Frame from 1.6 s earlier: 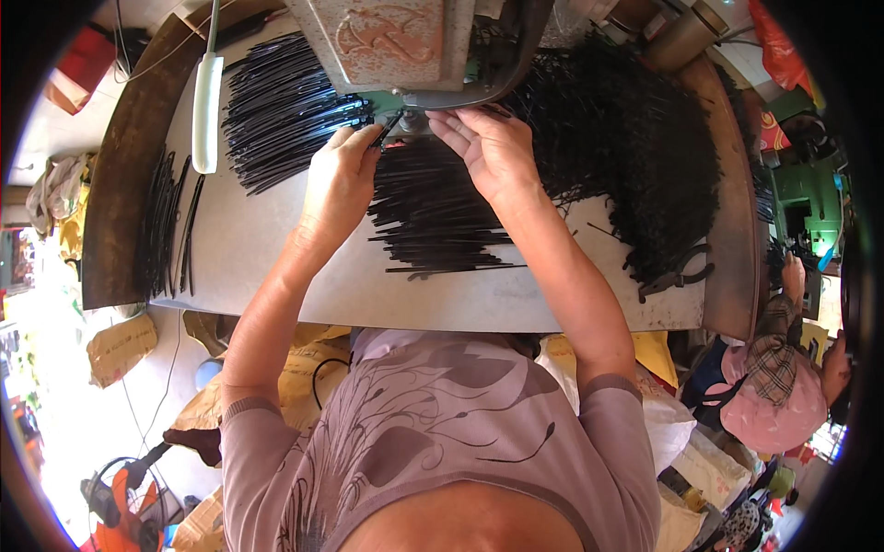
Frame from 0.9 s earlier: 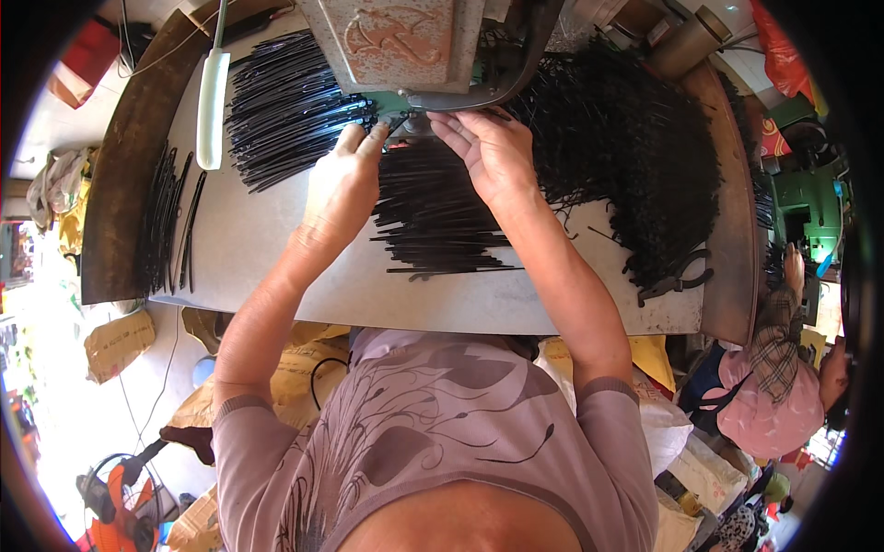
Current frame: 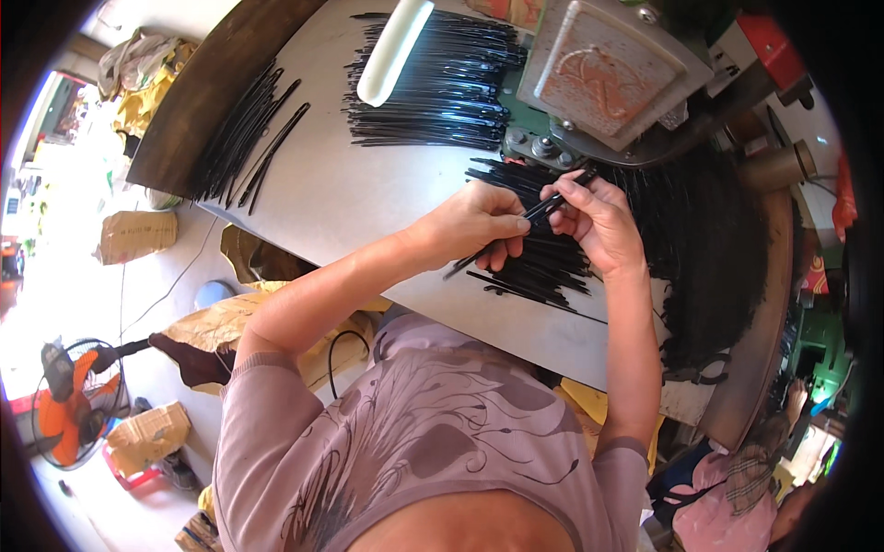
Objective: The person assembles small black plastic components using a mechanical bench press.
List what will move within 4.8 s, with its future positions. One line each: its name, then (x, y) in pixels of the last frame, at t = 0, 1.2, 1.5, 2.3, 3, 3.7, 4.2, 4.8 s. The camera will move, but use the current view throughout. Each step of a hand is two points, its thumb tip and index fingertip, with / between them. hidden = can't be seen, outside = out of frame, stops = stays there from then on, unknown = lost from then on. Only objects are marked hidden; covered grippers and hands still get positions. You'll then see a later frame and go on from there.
black folding umbrella rib: (532, 217) (541, 136) (541, 136) (538, 134) (540, 135) (512, 180) (453, 204) (468, 209)
left hand: (529, 225)/(521, 239) (513, 119)/(518, 133) (509, 115)/(515, 128) (505, 120)/(515, 134) (515, 128)/(518, 137) (488, 125)/(495, 133) (488, 140)/(491, 142) (510, 171)/(518, 152)
right hand: (569, 183)/(560, 184) (604, 151)/(592, 146) (596, 145)/(586, 141) (598, 147)/(583, 144) (597, 155)/(588, 148) (720, 280)/(719, 269) (716, 274)/(717, 267) (559, 160)/(554, 168)

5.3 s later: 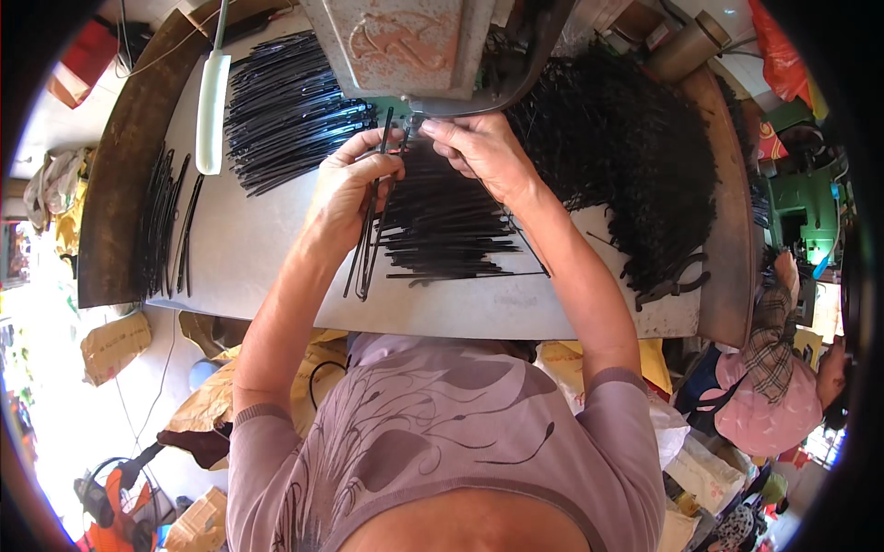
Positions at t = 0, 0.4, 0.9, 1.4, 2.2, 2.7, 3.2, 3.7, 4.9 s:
black folding umbrella rib: (373, 210) (375, 207) (376, 208) (393, 200) (401, 204) (397, 202) (379, 204) hidden (215, 276)
thin black wire rod: (506, 210) (499, 209) (470, 217) (443, 218) (439, 224) (438, 226) (401, 229) hidden hidden
left hand: (398, 158)/(399, 138) (399, 157)/(400, 138) (400, 158)/(393, 168) (408, 149)/(400, 159) (414, 153)/(403, 152) (411, 144)/(399, 145) (399, 145)/(386, 144) (294, 200)/(290, 176) (396, 163)/(394, 157)
right hand: (428, 125)/(426, 135) (424, 126)/(420, 134) (429, 139)/(425, 149) (424, 134)/(419, 149) (424, 138)/(419, 155) (420, 133)/(415, 147) (498, 138)/(495, 136) (556, 151)/(560, 154) (487, 121)/(480, 121)

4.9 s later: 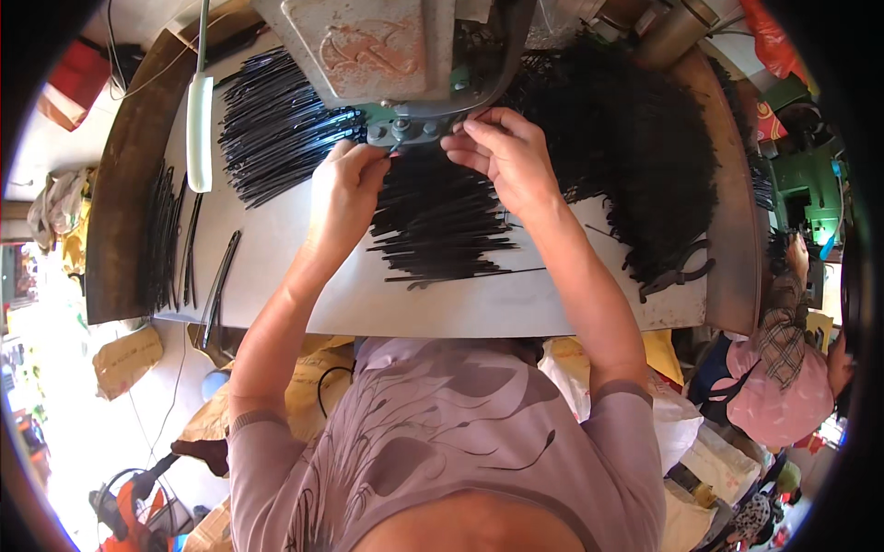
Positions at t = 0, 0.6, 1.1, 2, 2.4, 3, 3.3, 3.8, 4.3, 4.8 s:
black folding umbrella rib: (217, 287) (217, 287) (217, 287) (217, 287) (217, 287) (186, 232) hidden hidden hidden hidden
short black channel strut: (387, 155) (372, 189) (383, 144) (396, 127) (444, 169) hidden hidden hidden hidden hidden
black folding umbrella rib: hidden hidden hidden hidden hidden hidden hidden (319, 175) (299, 196) (303, 207)
black folding umbrella rib: (189, 248) (189, 248) (189, 248) (189, 248) (189, 248) (178, 220) hidden hidden hidden hidden
left hand: (388, 168)/(386, 162) (382, 171)/(385, 167) (383, 147)/(390, 138) (390, 149)/(386, 144) (414, 158)/(414, 162) (189, 239)/(188, 230) (218, 202)/(216, 195) (246, 200)/(243, 192) (246, 226)/(247, 214) (245, 212)/(243, 201)
right hand: (475, 120)/(469, 120) (457, 115)/(454, 113) (456, 113)/(451, 111) (454, 110)/(454, 110) (467, 143)/(461, 143) (552, 177)/(558, 174) (563, 192)/(567, 183) (547, 201)/(549, 195) (554, 194)/(557, 187) (561, 194)/(564, 189)

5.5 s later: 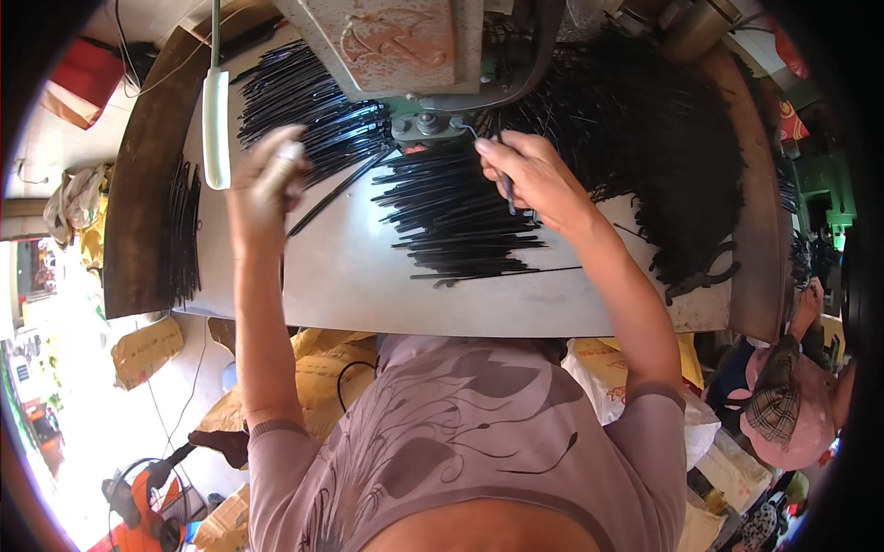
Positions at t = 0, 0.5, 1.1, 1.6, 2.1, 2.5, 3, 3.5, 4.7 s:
short black channel strut: (507, 186) (469, 156) (463, 157) (466, 158) (423, 165) hidden hidden hidden hidden
black folding umbrella rib: (283, 207) (393, 130) (398, 132) (397, 130) (393, 227) (423, 125) (416, 115) (414, 114) (421, 164)
left hand: (297, 151)/(299, 127) (399, 137)/(397, 124) (398, 140)/(398, 126) (385, 146)/(384, 132) (404, 199)/(408, 217) (438, 185)/(428, 168) (384, 114)/(398, 124) (379, 119)/(395, 129) (365, 135)/(375, 135)
right hand: (482, 141)/(493, 170) (446, 121)/(452, 149) (440, 124)/(445, 148) (443, 124)/(451, 148) (425, 138)/(417, 150) (503, 100)/(487, 100) unknown

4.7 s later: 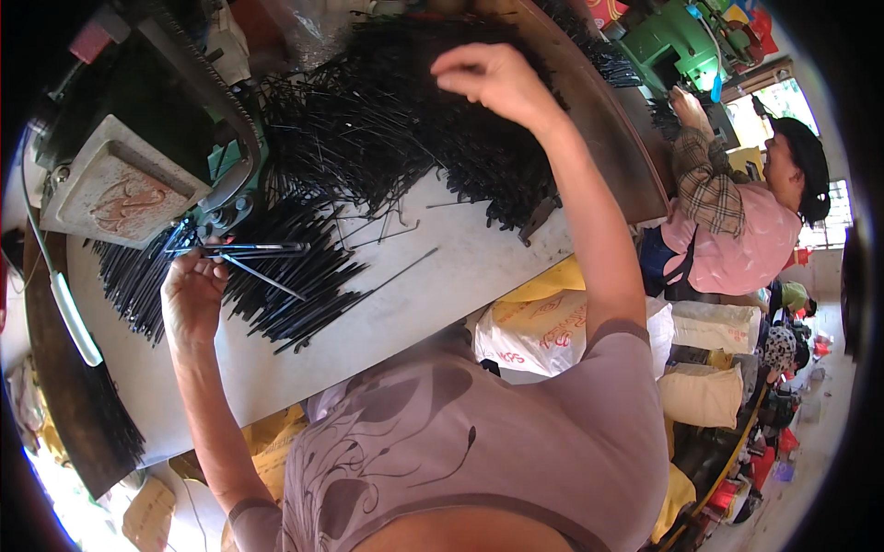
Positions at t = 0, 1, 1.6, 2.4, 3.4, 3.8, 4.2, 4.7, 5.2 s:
black folding umbrella rib: (242, 250) (232, 310) (233, 305) (229, 310) (246, 292) (249, 297) (229, 307) (159, 422) (159, 422)
thin black wire rod: hidden (328, 249) (326, 246) (314, 259) (287, 290) (291, 292) (263, 317) hidden hidden
left hand: (187, 252)/(195, 246) (223, 246)/(218, 231) (223, 242)/(217, 226) (226, 255)/(230, 262) (231, 236)/(236, 243) (230, 236)/(228, 242) (213, 244)/(205, 250) (144, 340)/(122, 323) (291, 249)/(293, 238)
right hand: (446, 80)/(438, 71) (235, 218)/(240, 223) (225, 210)/(236, 217) (239, 218)/(246, 228) (225, 218)/(230, 233) (225, 219)/(229, 231) (260, 192)/(265, 196) (353, 173)/(349, 169) (389, 196)/(378, 193)

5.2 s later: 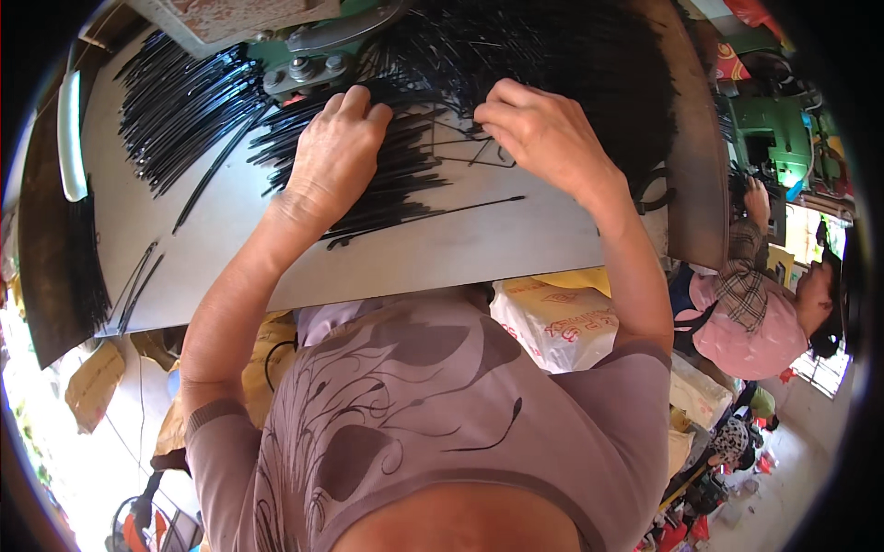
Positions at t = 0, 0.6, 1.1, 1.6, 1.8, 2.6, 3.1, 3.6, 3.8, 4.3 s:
short black channel strut: hidden hidden hidden hidden hidden (267, 131) (283, 91) (282, 86) stops
left hand: (368, 132)/(376, 121) (390, 123)/(396, 120) (394, 130)/(395, 121) (352, 114)/(362, 104) (328, 113)/(333, 98) (271, 135)/(278, 117) (280, 103)/(283, 81) stops
right hand: (499, 125)/(490, 116) (512, 134)/(507, 126) outside (537, 514)/(517, 532) (462, 251)/(434, 244) (339, 71)/(342, 80) (328, 71)/(333, 72) (324, 68)/(329, 66) (322, 67)/(330, 66) (313, 73)/(322, 85)

